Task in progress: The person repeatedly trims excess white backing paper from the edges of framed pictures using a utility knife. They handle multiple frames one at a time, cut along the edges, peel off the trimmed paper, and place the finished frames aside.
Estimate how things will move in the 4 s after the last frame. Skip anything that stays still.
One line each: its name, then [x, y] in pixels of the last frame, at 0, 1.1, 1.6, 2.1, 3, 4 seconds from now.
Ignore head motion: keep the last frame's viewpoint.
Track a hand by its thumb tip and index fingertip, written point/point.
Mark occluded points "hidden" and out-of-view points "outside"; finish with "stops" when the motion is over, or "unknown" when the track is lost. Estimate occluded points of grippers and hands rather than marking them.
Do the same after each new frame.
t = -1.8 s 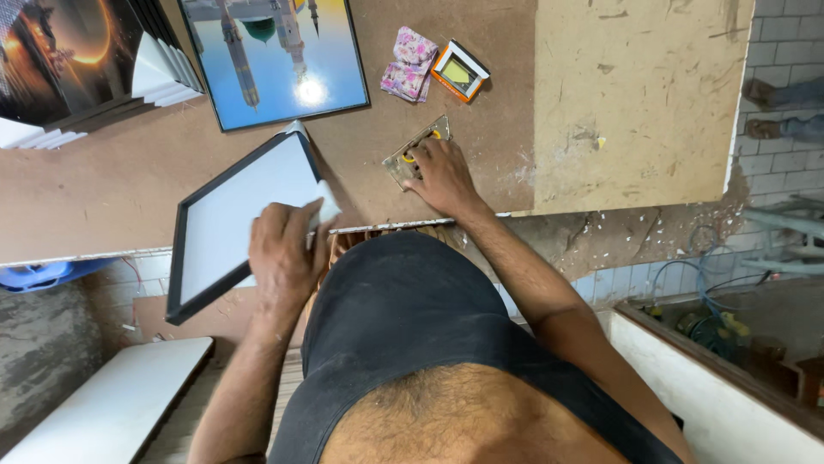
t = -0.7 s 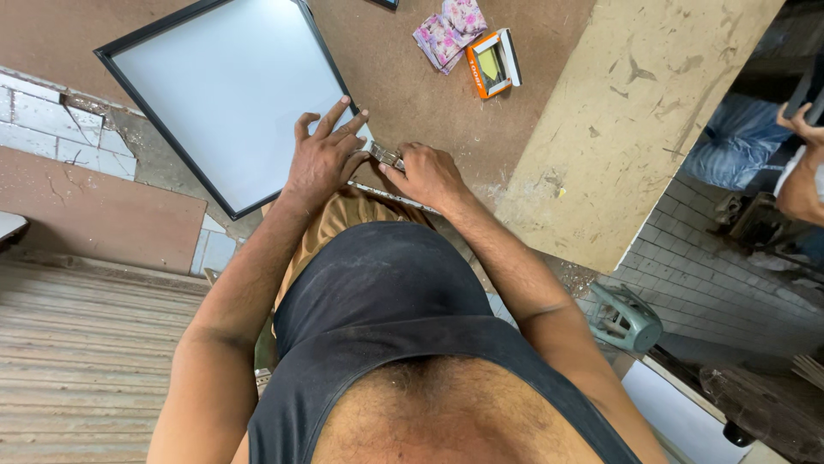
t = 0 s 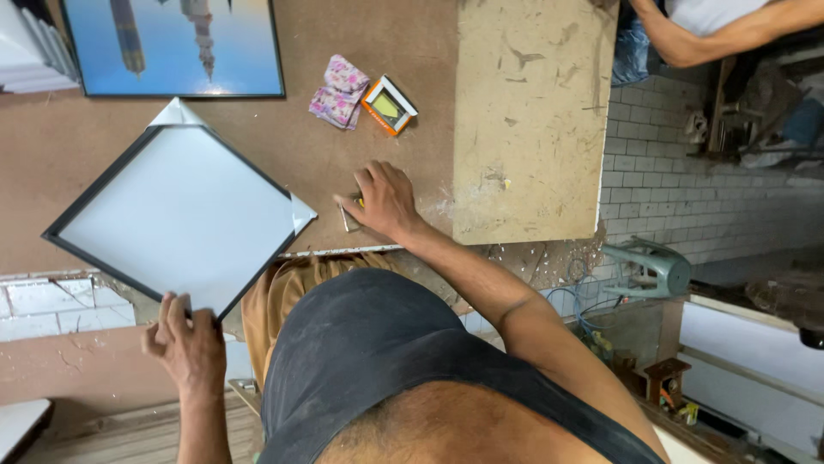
black-framed Kaaba picture: [180, 213] [182, 230] [160, 242] [178, 256] [153, 257] [159, 237]
metal staple gun with yellow handle: [358, 209] [285, 291] [285, 291] [329, 242] [365, 202] [289, 240]
white paper corner protector: [303, 214] [332, 223] hidden hidden [234, 151] hidden
white paper corner protector: hidden [339, 73] [258, 191] [265, 216] [262, 232] [284, 221]
left hand: [203, 312]/[206, 312] [228, 213]/[197, 171] [246, 213]/[186, 163] [248, 239]/[228, 223] [261, 261]/[243, 239] [293, 239]/[284, 231]
right hand: [338, 198]/[359, 175] [375, 119]/[378, 118] [304, 198]/[309, 178] [297, 231]/[300, 196] [331, 206]/[339, 193] [311, 240]/[336, 228]

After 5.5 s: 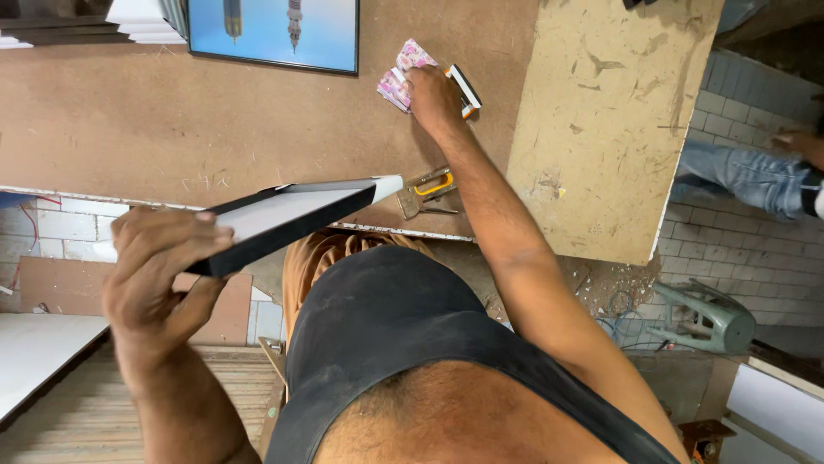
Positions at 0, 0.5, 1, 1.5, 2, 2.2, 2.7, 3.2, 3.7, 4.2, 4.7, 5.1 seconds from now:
black-framed Kaaba picture: [286, 219] [268, 187] [256, 192] [274, 190] [310, 213] [323, 205] [331, 196] [292, 167] [288, 169] [287, 168] [333, 175] [227, 118]
metal staple gun with yellow handle: [427, 193] [427, 193] [427, 193] [427, 193] [427, 193] [427, 193] [456, 200] [450, 203] [420, 210] [426, 203] [509, 185] [509, 185]
white paper corner protector: hidden hidden hidden hidden hidden hidden [243, 165] [194, 136] [193, 138] [187, 139] hidden hidden
white paper corner protector: [388, 188] hidden hidden hidden hidden hidden [369, 111] [353, 99] [339, 88] [327, 79] hidden hidden
white paper corner protector: hidden [393, 138] [331, 170] [346, 179] [368, 222] [354, 194] [429, 217] [398, 195] [398, 196] [387, 197] hidden hidden
left hand: [216, 258]/[221, 242] [337, 191]/[305, 132] [325, 182]/[277, 148] [333, 200]/[315, 188] [356, 241]/[361, 194] [340, 212]/[343, 182] [427, 234]/[420, 221] [396, 212]/[395, 200] [400, 213]/[390, 206] [361, 240]/[363, 200] [256, 234]/[249, 206] [54, 268]/[118, 171]
right hand: [405, 83]/[409, 79] [424, 176]/[434, 156] [378, 178]/[387, 162] [373, 200]/[386, 167] [346, 195]/[358, 217] [391, 155]/[396, 167] [443, 228]/[454, 196] [440, 214]/[461, 209] [408, 223]/[433, 214] [410, 216]/[437, 208] [459, 191]/[464, 171] [392, 127]/[365, 116]

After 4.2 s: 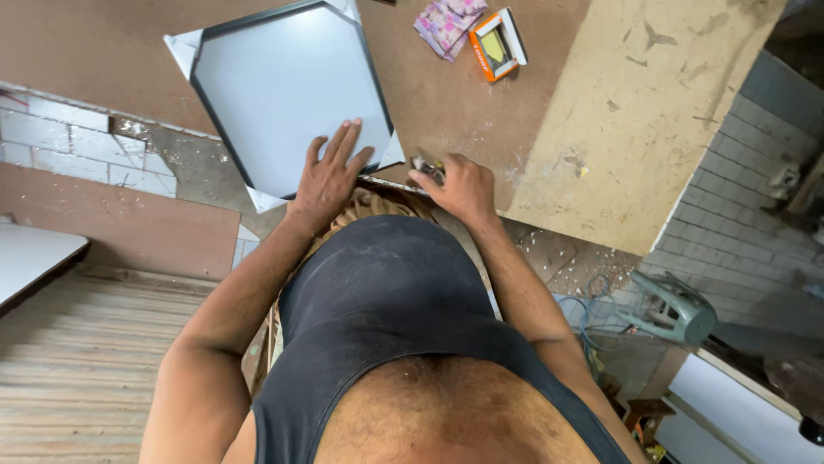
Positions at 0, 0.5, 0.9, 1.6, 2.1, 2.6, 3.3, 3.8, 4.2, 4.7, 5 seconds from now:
black-framed Kaaba picture: [290, 101] [338, 91] [224, 5] outside outside outside outside hidden hidden hidden hidden
black-framed green-domed mosque picture: outside outside outside outside outside outside outside [323, 29] outside [251, 23] [251, 12]
metal staple gun with yellow handle: [431, 170] [490, 111] stops
left hand: [359, 194]/[367, 151] [244, 154]/[240, 120] outside/[92, 50] outside outside outside [137, 47]/[91, 7] [265, 91]/[235, 75] outside [177, 18]/outside [261, 17]/outside
right hand: [414, 175]/[444, 172] [471, 150]/[480, 131] [412, 59]/[383, 46] outside outside outside [402, 17]/outside [373, 108]/[392, 89] [404, 38]/[424, 26] [449, 13]/[445, 13] outside

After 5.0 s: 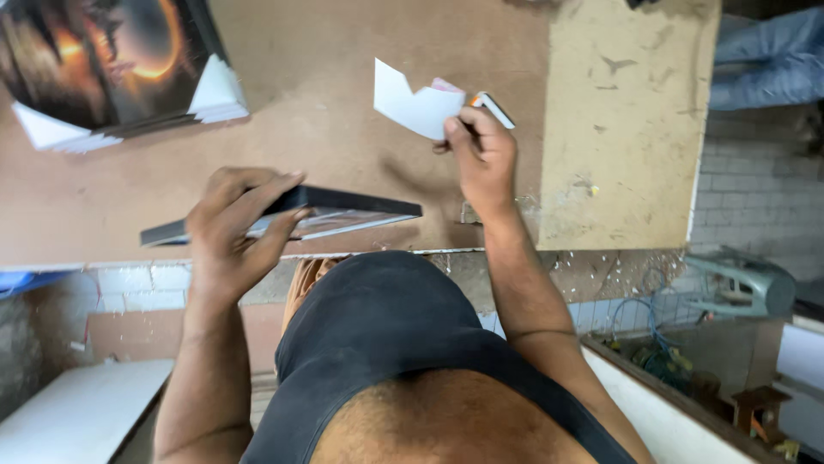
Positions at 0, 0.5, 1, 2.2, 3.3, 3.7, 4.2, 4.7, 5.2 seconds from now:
black-framed green-domed mosque picture: [296, 222] [286, 226] [302, 236] [228, 211] [237, 218] [254, 200] [268, 243] [276, 222] [270, 238]
metal staple gun with yellow handle: [476, 213] [476, 213] [476, 213] [429, 212] [368, 224] [401, 212] [453, 203] stops
white paper corner protector: [416, 103] [350, 189] [345, 212] [332, 215] [348, 214] [361, 211] [373, 186] [414, 213] hidden
white paper corner protector: hidden hidden hidden hidden hidden hidden hidden [476, 66] [345, 193]
left hand: [300, 212]/[293, 175] [340, 203]/[309, 156] [334, 230]/[331, 212] [340, 227]/[328, 227] [358, 230]/[347, 224] [286, 285]/[276, 279] [225, 288]/[214, 273] [305, 201]/[290, 166] [341, 207]/[313, 162]
right hand: [451, 123]/[446, 121] [379, 200]/[392, 185] [375, 229]/[384, 209] [422, 236]/[431, 206] [362, 235]/[382, 224] [390, 189]/[412, 178] [415, 137]/[426, 128] [512, 90]/[504, 87] [381, 203]/[391, 189]

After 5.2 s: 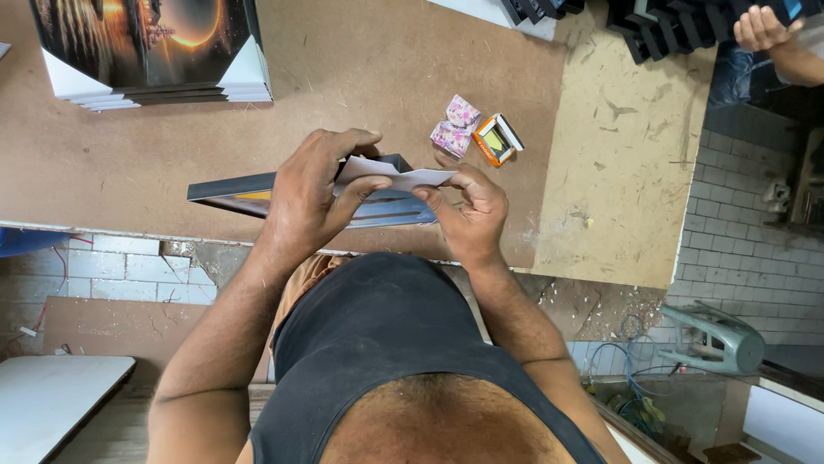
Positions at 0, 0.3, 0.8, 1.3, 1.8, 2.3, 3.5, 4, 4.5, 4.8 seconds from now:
black-framed green-domed mosque picture: [328, 200] [332, 201] [326, 216] [325, 208] [274, 173] [273, 165] [284, 159] [316, 223] [316, 196] [306, 191]
metal staple gun with yellow handle: [476, 204] [476, 204] [476, 204] [476, 204] [471, 208] [427, 216] [451, 213] stops
white paper corner protector: [390, 174] [386, 176] [399, 219] [387, 211] [372, 207] [380, 202] [380, 200] [429, 202] [435, 210] hidden
white paper corner protector: hidden hidden hidden hidden hidden hidden hidden hidden [554, 74] [382, 159]
left hand: [387, 186]/[371, 137] [381, 198]/[372, 175] [382, 240]/[383, 204] [369, 226]/[375, 199] [374, 221]/[363, 215] [379, 221]/[372, 211] [255, 248]/[257, 247] [271, 241]/[260, 215] [349, 184]/[346, 149] [373, 194]/[348, 135]
right hand: [417, 190]/[430, 178] [415, 202]/[424, 186] [401, 214]/[400, 208] [409, 183]/[407, 197] [447, 244]/[461, 205] [417, 226]/[436, 229] [458, 144]/[480, 128] [473, 125]/[470, 122] [566, 114]/[564, 108] [414, 181]/[428, 161]

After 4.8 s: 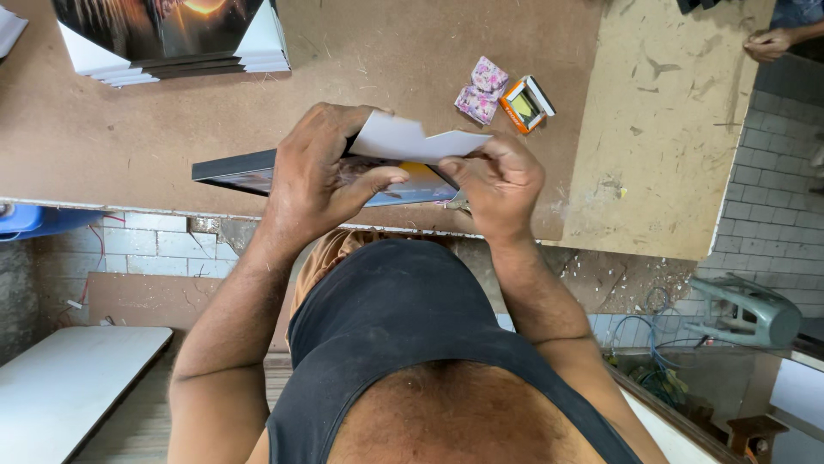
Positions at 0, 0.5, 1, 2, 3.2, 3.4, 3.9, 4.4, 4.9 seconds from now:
black-framed green-domed mosque picture: [337, 178] [336, 181] [329, 190] [289, 164] [272, 152] [273, 145] [272, 170] [370, 173] [370, 142]
metal staple gun with yellow handle: [457, 202] hidden hidden [437, 189] [461, 149] [477, 161] stops
white paper corner protector: hidden hidden hidden [195, 152] hidden hidden hidden hidden [238, 128]
white paper corner protector: hidden hidden hidden [303, 71] [272, 52] [285, 50] hidden hidden hidden
white paper corner protector: [412, 142] [385, 150] [390, 182] [389, 177] [365, 165] [366, 168] [383, 132] [471, 174] hidden
white paper corner protector: hidden hidden hidden hidden hidden hidden hidden [548, 47] [420, 118]
left hand: [404, 179]/[378, 119] [384, 166]/[368, 152] [367, 199]/[346, 191] [394, 190]/[385, 183] [313, 229]/[299, 223] [265, 244]/[267, 245] [268, 204]/[261, 192] [355, 164]/[350, 137] [416, 144]/[397, 78]
right hand: [445, 163]/[459, 142] [424, 173]/[432, 158] [397, 180]/[397, 174] [444, 217]/[451, 194] [423, 175]/[453, 154] [444, 109]/[476, 80] [446, 81]/[442, 78] [577, 79]/[573, 71] [447, 143]/[459, 120]

